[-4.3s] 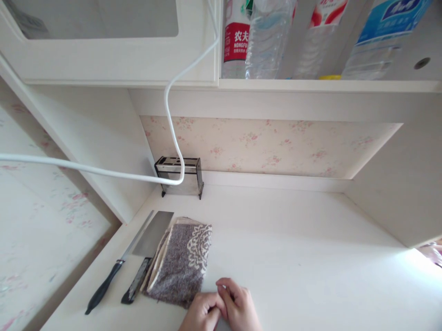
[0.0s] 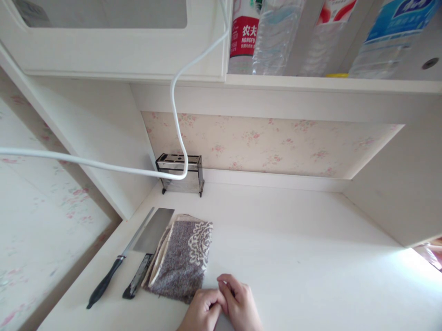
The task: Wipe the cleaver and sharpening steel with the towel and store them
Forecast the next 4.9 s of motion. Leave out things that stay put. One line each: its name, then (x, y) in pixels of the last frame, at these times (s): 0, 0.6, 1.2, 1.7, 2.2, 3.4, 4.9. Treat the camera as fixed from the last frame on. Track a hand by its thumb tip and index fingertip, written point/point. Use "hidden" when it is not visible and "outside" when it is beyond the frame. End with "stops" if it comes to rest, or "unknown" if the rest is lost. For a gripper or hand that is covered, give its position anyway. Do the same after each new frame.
metal knife rack with black frame: (181, 175) (181, 175) (180, 173) (199, 174) (238, 172) (236, 178) (236, 178)
cleaver with dark handle: (151, 241) (151, 241) (151, 241) (151, 241) (151, 241) (151, 241) (162, 231)
gray patterned towel: (181, 258) (181, 258) (181, 258) (181, 258) (181, 258) (181, 258) (250, 239)
left hand: (220, 304)/(227, 318) (150, 186)/(151, 184) unknown
right hand: (220, 282)/(215, 285) (210, 225)/(207, 215) (191, 174)/(200, 164) (216, 183)/(217, 169) (254, 179)/(255, 167) (243, 205)/(244, 196) (260, 239)/(257, 235)

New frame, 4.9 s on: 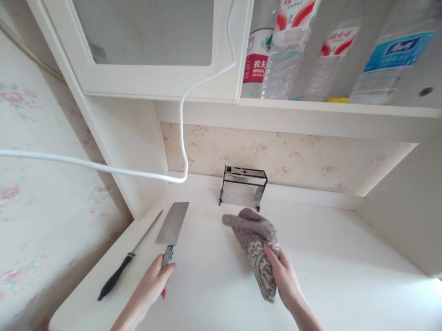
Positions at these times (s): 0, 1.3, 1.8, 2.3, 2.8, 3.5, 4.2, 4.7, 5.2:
cleaver with dark handle: (172, 232) (258, 258) (259, 252) (249, 285) (250, 272) (250, 252) (268, 273) (267, 306) (252, 287)
gray patterned towel: (256, 246) hidden (259, 295) (282, 265) (329, 256) (279, 307) (309, 307) (299, 263) (331, 256)
left hand: (175, 261)/(172, 268) (241, 327)/(243, 298) outside/(246, 320) outside/(234, 317) unknown

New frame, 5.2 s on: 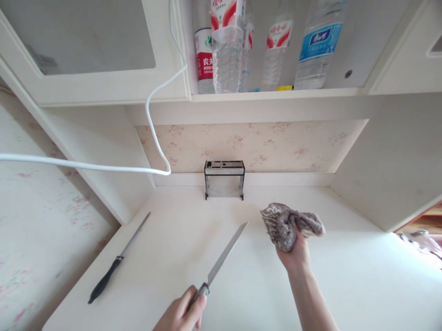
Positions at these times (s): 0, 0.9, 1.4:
cleaver with dark handle: (221, 262) (220, 250) (220, 249)
gray patterned towel: (289, 225) (288, 241) hidden
left hand: (204, 290)/(200, 310) (213, 276)/(210, 282) (213, 275)/(210, 280)
right hand: (289, 221)/(287, 215) (292, 241)/(287, 237) unknown

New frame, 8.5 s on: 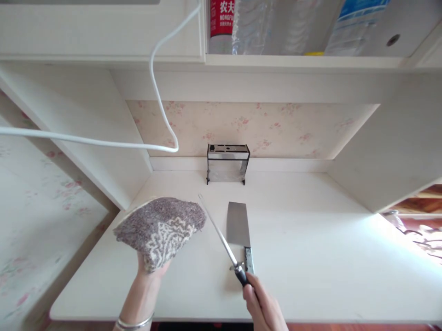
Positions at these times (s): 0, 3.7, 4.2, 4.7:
gray patterned towel: (160, 230) (221, 283) (309, 282) (310, 250)

